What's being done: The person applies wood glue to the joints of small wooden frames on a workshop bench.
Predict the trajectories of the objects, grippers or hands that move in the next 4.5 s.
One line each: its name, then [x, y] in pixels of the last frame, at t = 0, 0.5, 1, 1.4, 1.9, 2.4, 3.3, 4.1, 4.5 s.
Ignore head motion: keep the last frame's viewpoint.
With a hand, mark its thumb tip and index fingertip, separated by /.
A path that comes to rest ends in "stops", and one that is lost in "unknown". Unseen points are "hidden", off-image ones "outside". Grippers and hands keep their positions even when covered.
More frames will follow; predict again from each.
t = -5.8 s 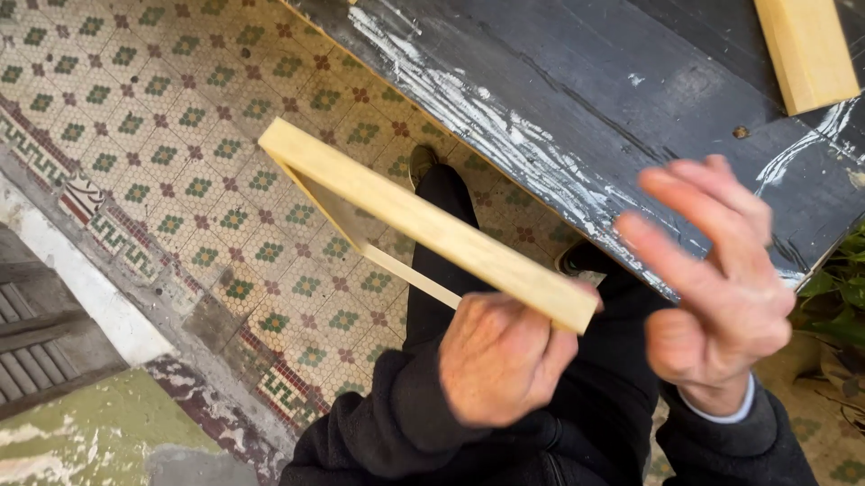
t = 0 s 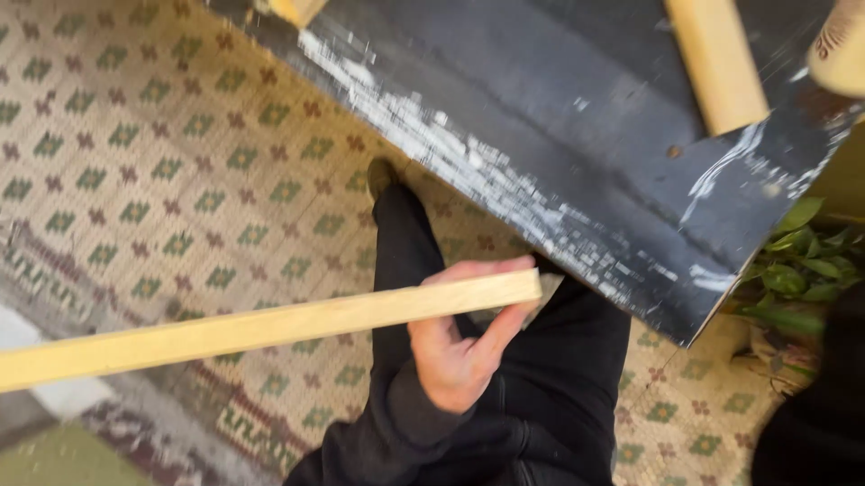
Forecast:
small rectangular wooden frame: [270, 328] [289, 290] [351, 244] [401, 240] [407, 252] [400, 255] [416, 256] stops
left hand: [529, 307]/[497, 268] [508, 320]/[466, 276] [508, 301]/[479, 249] [564, 339]/[540, 273] [574, 359]/[548, 284] [577, 365]/[547, 288] [589, 380]/[560, 298] [581, 362]/[552, 288] [583, 363]/[554, 288]

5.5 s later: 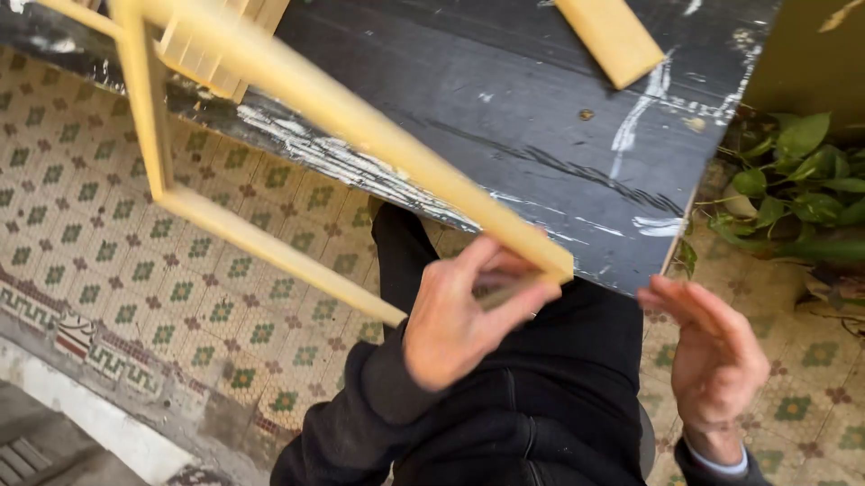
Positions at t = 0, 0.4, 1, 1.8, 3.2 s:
small rectangular wooden frame: [338, 169] [417, 95] [430, 88] [440, 114] [440, 114]
left hand: [547, 289]/[532, 233] [565, 171]/[555, 143] [560, 147]/[542, 121] [419, 336]/[474, 197] [489, 408]/[514, 266]
right hand: [729, 375]/[698, 287] [615, 306]/[576, 261] [682, 368]/[591, 282] [521, 449]/[511, 281] outside/[554, 355]

